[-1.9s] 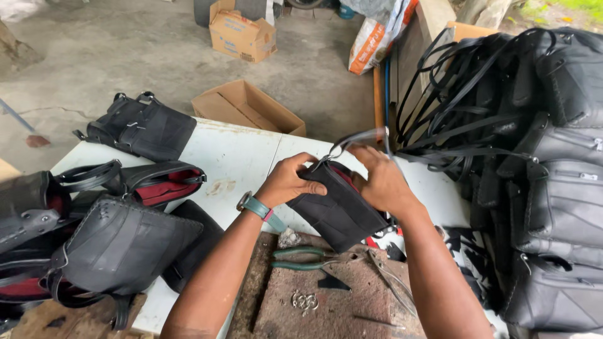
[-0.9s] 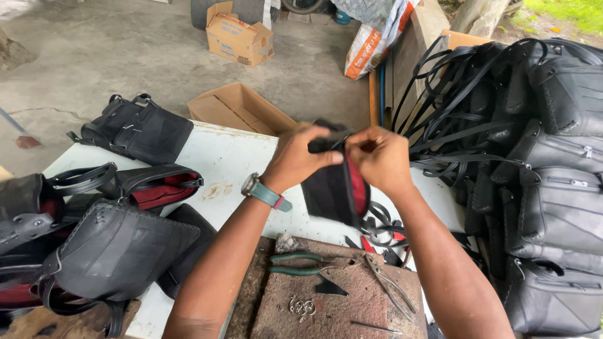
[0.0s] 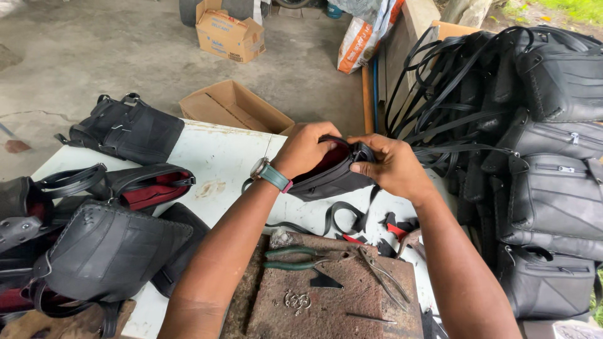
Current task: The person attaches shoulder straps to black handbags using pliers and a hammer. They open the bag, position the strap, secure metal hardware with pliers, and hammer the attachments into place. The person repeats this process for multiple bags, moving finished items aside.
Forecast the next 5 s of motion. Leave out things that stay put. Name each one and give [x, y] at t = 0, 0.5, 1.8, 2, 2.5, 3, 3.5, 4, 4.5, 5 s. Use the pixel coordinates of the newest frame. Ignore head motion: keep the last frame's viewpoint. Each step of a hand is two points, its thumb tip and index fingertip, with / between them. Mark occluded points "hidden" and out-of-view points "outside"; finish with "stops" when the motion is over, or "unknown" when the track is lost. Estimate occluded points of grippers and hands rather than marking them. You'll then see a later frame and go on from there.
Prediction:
black handbag with red lining: [330, 175] [317, 192] [281, 222] [286, 215] [283, 248] [327, 208] stops
black handbag with red lining: [111, 252] [111, 252] [111, 252] [111, 252] [111, 252] [111, 252] outside [227, 233] [304, 214] [312, 227]
left hand: [335, 143]/[338, 135] [312, 173]/[309, 170] [217, 256]/[214, 254] [147, 265]/[142, 262] [125, 317]/[117, 309] outside outside outside [192, 334]/[215, 283] [302, 227]/[301, 226]
right hand: [353, 169]/[349, 144] [312, 185]/[315, 164] [216, 275]/[222, 264] [211, 301]/[221, 293] outside [284, 283]/[324, 277] [68, 310]/[91, 217] [173, 310]/[193, 237] [329, 221]/[311, 207] [339, 221]/[337, 199]

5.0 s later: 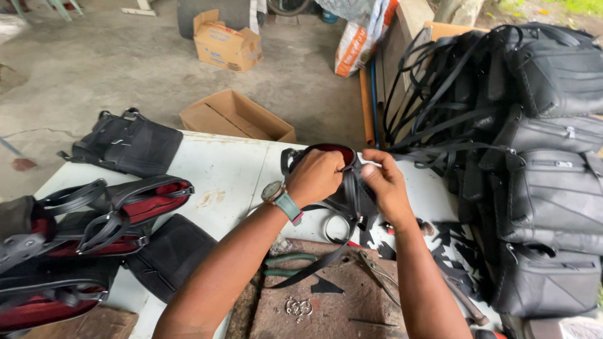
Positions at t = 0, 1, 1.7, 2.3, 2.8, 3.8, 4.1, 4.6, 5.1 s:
black handbag with red lining: [339, 184] [339, 165] [331, 181] [333, 185] [355, 98] [265, 230] stops
black handbag with red lining: [148, 198] [148, 198] [148, 198] [148, 198] [148, 198] [122, 199] [118, 215] [271, 206] [324, 215]
left hand: [339, 173]/[338, 172] [372, 167]/[369, 165] [345, 169]/[334, 172] [338, 167]/[329, 175] [333, 131]/[321, 112] [139, 208]/[128, 189] [107, 189]/[112, 184] [235, 191]/[230, 178] [286, 193]/[292, 187]
right hand: [365, 168]/[362, 155] [369, 179]/[379, 168] [346, 186]/[355, 172] [351, 188]/[364, 174] [399, 120]/[411, 120] [327, 185]/[336, 173] [262, 203]/[269, 177] [285, 224]/[292, 189] [342, 213]/[353, 190]

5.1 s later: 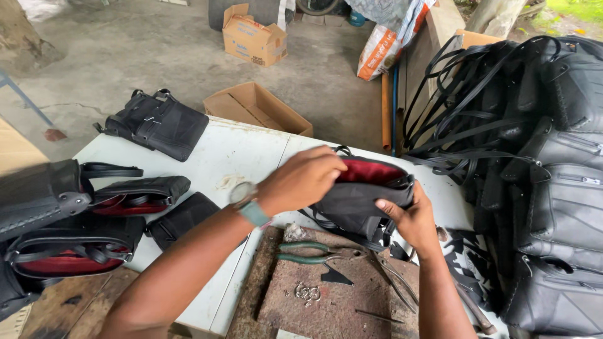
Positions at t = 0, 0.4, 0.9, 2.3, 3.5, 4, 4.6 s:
black handbag with red lining: [363, 200] [350, 207] [376, 151] [361, 190] [359, 188] [363, 187] [341, 185]
left hand: [333, 173]/[339, 168] [321, 215]/[318, 212] [358, 146]/[349, 148] [351, 188]/[344, 182] [385, 202]/[392, 185] [388, 197]/[392, 186] [342, 164]/[340, 162]
right hand: [378, 202]/[390, 181] [366, 223]/[384, 192] [374, 193]/[396, 178] [370, 210]/[406, 189] [377, 211]/[396, 195] [380, 207]/[398, 196] [345, 173]/[357, 158]

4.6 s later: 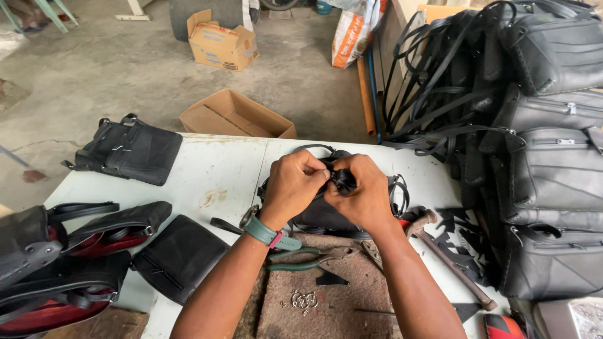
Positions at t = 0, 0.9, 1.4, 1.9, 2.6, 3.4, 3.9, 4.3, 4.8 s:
black handbag with red lining: hidden hidden hidden hidden hidden [381, 148] [382, 168] [389, 191] [389, 191]
black handbag with red lining: [355, 169] [355, 169] [355, 169] [355, 169] [355, 169] [376, 171] [353, 176] [350, 193] [350, 193]
black handbag with red lining: [325, 202] [291, 206] [278, 212] [284, 213] [302, 205] [349, 187] [332, 199] [314, 239] [314, 239]
left hand: [325, 173]/[322, 172] [302, 169]/[299, 168] [293, 178]/[288, 177] [282, 176]/[277, 178] [284, 203]/[263, 167] [322, 198]/[315, 165] [308, 212]/[311, 179] [284, 240]/[269, 183] outside
right hand: [329, 183]/[338, 166] [305, 192]/[315, 166] [297, 200]/[310, 179] [308, 198]/[319, 182] [361, 167]/[375, 159] [399, 175]/[402, 151] [386, 191]/[392, 182] [402, 225]/[411, 211] outside

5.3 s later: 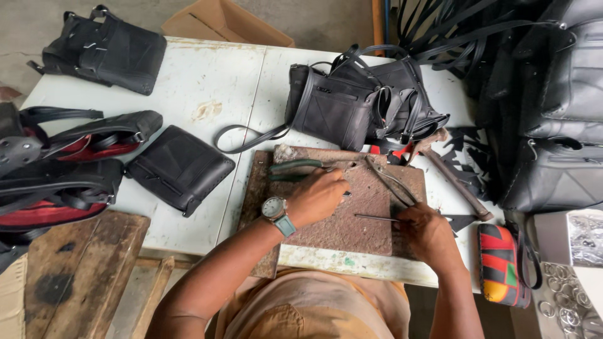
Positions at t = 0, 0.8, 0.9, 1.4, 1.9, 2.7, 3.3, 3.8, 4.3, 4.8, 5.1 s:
bare metal pliers: [391, 184] [385, 175] [388, 172] [356, 192] [359, 194] [413, 155] [364, 202] [465, 218] [493, 226] [411, 215] [405, 214]
small black leather piece: [345, 193] [316, 170] [312, 166] [317, 178] [326, 176] hidden hidden [443, 208] [474, 213] [388, 199] [376, 200]
long metal nail: [379, 218] [379, 218] [379, 218] [379, 218] [379, 218] [379, 218] [379, 224] [379, 230] [431, 208] hidden hidden
left hand: [339, 198]/[340, 194] [344, 159]/[341, 153] [341, 160]/[337, 155] [355, 174]/[348, 171] [355, 175]/[349, 173] [391, 139]/[391, 126] [364, 196]/[361, 191] [388, 240]/[391, 229] [445, 196]/[445, 201] [435, 209]/[448, 192] [420, 211]/[425, 200]
right hand: [401, 225]/[400, 215] [396, 182]/[404, 178] [394, 183]/[405, 188] [364, 208]/[367, 208] [364, 210]/[371, 208] [410, 165]/[443, 172] [363, 206]/[376, 219] [463, 218]/[462, 227] [504, 220]/[497, 229] [425, 211]/[433, 218] [413, 213]/[423, 216]

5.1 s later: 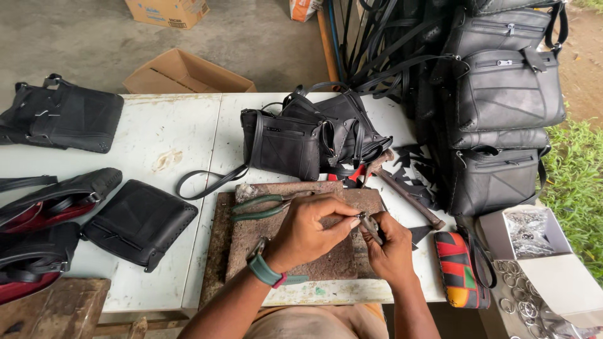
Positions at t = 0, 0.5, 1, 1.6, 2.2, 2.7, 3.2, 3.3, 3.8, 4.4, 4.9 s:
black handbag with red lining: [283, 146] [283, 146] [283, 146] [283, 146] [283, 146] [287, 140] [302, 200] [306, 204] [307, 210] [321, 209] [329, 210]
bare metal pliers: [371, 229] [367, 227] [359, 233] [367, 220] [390, 201] [393, 190] [354, 224] [355, 224] [350, 227] [357, 208] [357, 210]
small black leather piece: [339, 219] hidden hidden [348, 208] [371, 193] [369, 187] [331, 222] [330, 223] [323, 223] hidden hidden
left hand: [354, 221]/[355, 211] [345, 217]/[346, 209] [341, 221]/[339, 214] [322, 186]/[320, 169] [275, 70]/[263, 77] [267, 119]/[262, 100] [291, 175]/[285, 145] [298, 171]/[296, 161] [307, 172]/[301, 176] [316, 189]/[320, 185] [328, 197]/[326, 186]
right hand: [360, 225]/[369, 226] [359, 228]/[370, 232] [348, 234]/[360, 236] [357, 222]/[369, 232] [376, 199]/[386, 213] [359, 200]/[383, 165] [324, 234]/[338, 218] [324, 234]/[338, 219] [321, 236]/[339, 216] [355, 216]/[354, 216] [359, 220]/[362, 216]

